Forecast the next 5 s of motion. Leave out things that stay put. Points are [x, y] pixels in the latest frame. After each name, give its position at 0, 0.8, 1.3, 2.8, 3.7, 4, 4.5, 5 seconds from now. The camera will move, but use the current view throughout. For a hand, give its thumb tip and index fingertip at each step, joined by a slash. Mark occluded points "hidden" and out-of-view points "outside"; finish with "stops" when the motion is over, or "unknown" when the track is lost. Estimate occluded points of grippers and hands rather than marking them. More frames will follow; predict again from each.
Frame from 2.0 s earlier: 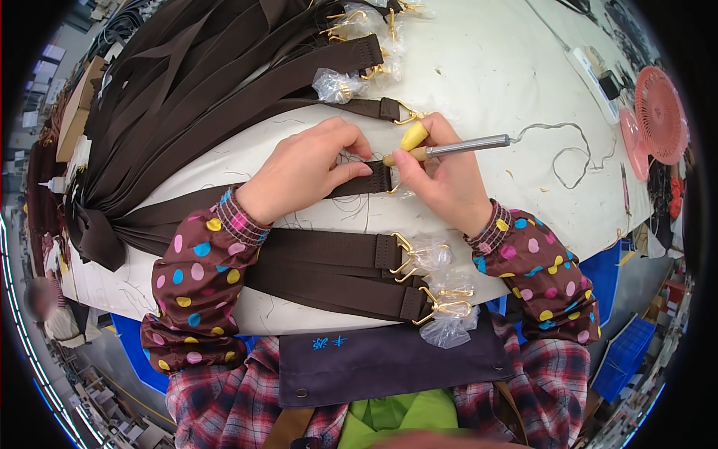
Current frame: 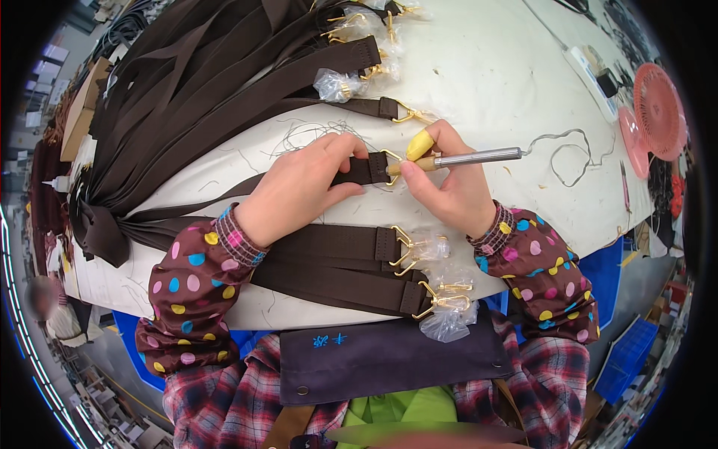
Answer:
corded soldering iron with silver handle: [460, 159] [442, 159] [458, 155] [448, 155] [448, 151] [442, 146] [437, 146] [445, 145]
left hand: [356, 187]/[351, 164] [358, 179]/[346, 173] [323, 151]/[317, 141] [369, 170]/[366, 163] [366, 156]/[359, 153] [362, 148]/[356, 146] unknown
right hand: [401, 169]/[416, 153] [386, 173]/[402, 162] [398, 166]/[414, 157] [392, 168]/[408, 154] [391, 162]/[407, 150] [387, 153]/[403, 144] [383, 152]/[399, 142] [389, 149]/[404, 139]

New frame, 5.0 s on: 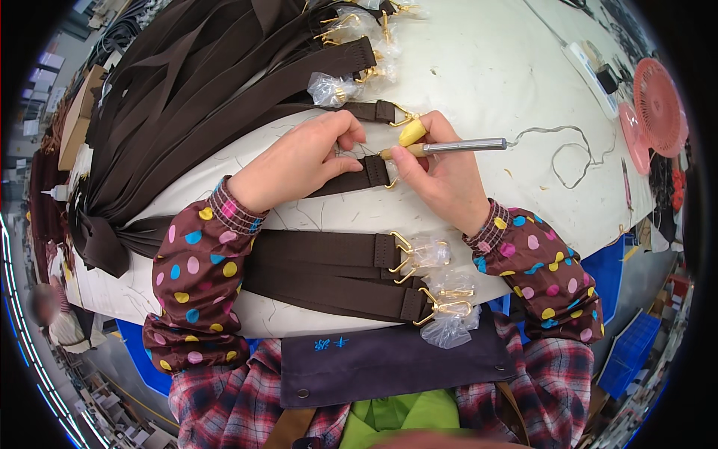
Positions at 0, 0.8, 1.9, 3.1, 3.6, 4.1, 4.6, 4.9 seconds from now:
corded soldering iron with silver handle: [447, 147] [443, 147] [468, 259] [444, 165] [431, 160] [454, 167] [452, 141] [448, 144]
brown strap with gold clasp: [352, 178] [353, 177] [338, 270] [344, 228] stops
brown strap with gold clasp: hidden hidden hidden [357, 182] [361, 170] stops
left hand: [358, 156]/[353, 144] [362, 149]/[355, 146] [305, 281]/[296, 251] [349, 174]/[334, 166] [365, 184]/[371, 154] [367, 179]/[360, 167] [370, 173]/[361, 163] [371, 172]/[361, 163]
right hand: [390, 152]/[405, 141] [390, 154]/[405, 144] [437, 280]/[443, 257] [411, 182]/[419, 144] [403, 169]/[409, 141] [409, 161]/[407, 144] [397, 159]/[414, 143] [395, 161]/[412, 146]

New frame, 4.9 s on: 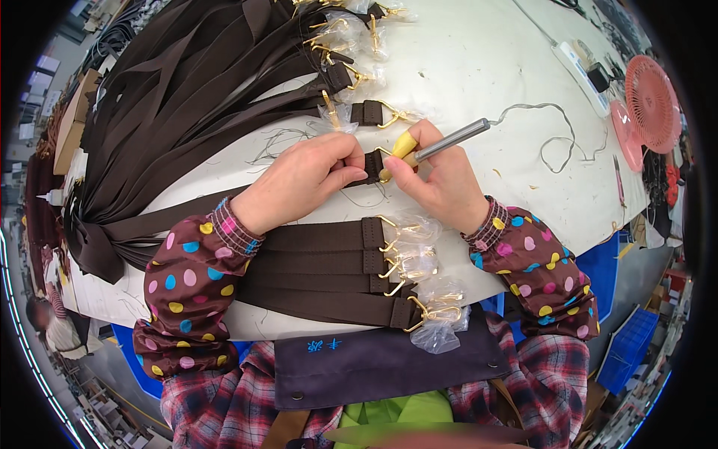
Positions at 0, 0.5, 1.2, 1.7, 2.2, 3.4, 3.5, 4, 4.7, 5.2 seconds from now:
corded soldering iron with silver handle: [439, 146] [437, 146] [437, 146] [435, 146] [441, 138] [438, 136] [438, 136] [444, 132] [437, 133] [432, 134]
left hand: [361, 176]/[351, 167] [359, 173]/[351, 165] [353, 178]/[350, 167] [353, 172]/[348, 162] [355, 155]/[347, 146] [356, 150]/[345, 142] [354, 149]/[343, 142] [352, 156]/[344, 142] [355, 154]/[345, 148] [356, 153]/[345, 149]
right hand: [385, 164]/[402, 149] [383, 164]/[400, 149] [379, 167]/[398, 153] [379, 166]/[397, 153] [386, 148]/[402, 137] [383, 147]/[402, 136] [383, 148]/[402, 137] [389, 141]/[405, 135] [381, 146]/[401, 135] [379, 149]/[397, 136]

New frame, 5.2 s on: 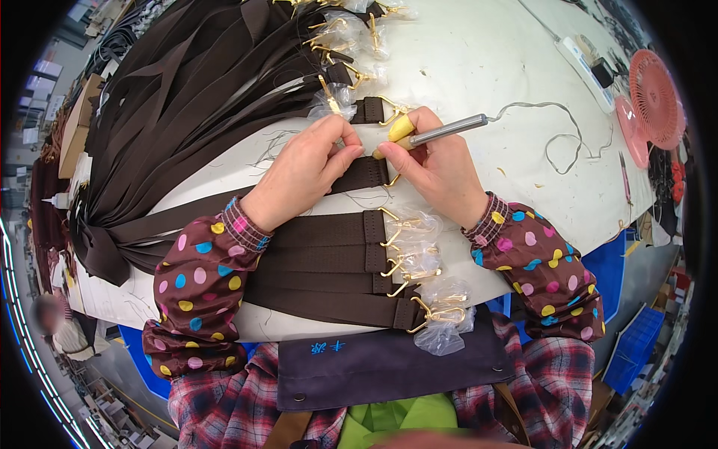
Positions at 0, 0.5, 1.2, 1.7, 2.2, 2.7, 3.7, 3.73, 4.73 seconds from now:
corded soldering iron with silver handle: [434, 134] [462, 135] [444, 134] [438, 135] [437, 135] [449, 130] [440, 137] stops
brown strap with gold clasp: [356, 175] [348, 167] [351, 161] [349, 160] [348, 161] [353, 160] [334, 220] stops
left hand: [358, 154]/[347, 150] [345, 173]/[330, 153] [359, 179]/[352, 166] [360, 170]/[348, 161] [358, 167]/[348, 159] [357, 159]/[349, 152] [362, 166]/[356, 158] [362, 166]/[356, 158] [362, 151]/[353, 146]
right hand: [380, 149]/[399, 136] [400, 136]/[416, 129] [390, 150]/[406, 142] [386, 152]/[404, 142] [385, 154]/[403, 143] [393, 145]/[411, 135] [386, 156]/[400, 147] [386, 156]/[400, 147] [383, 146]/[401, 137]

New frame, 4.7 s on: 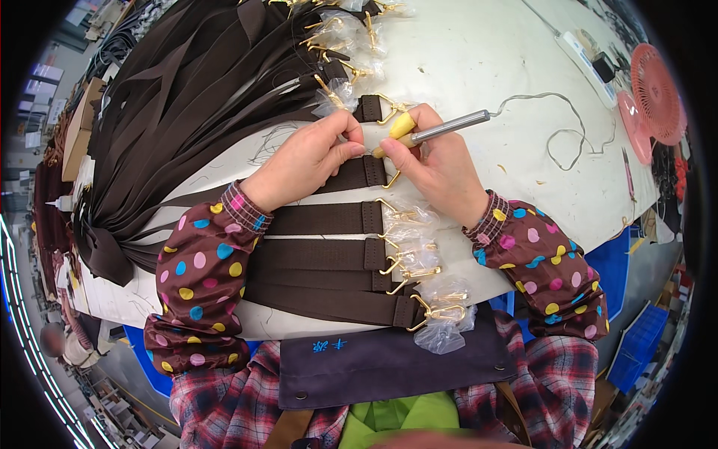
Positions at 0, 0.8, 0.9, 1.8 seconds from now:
corded soldering iron with silver handle: [436, 130] [454, 128] [454, 128] [440, 128]
left hand: [362, 149]/[352, 145] [375, 156]/[365, 147] [375, 155]/[364, 146] [369, 147]/[357, 145]
right hand: [382, 145]/[401, 135] [400, 132]/[418, 130] [399, 133]/[417, 130] [389, 140]/[406, 134]

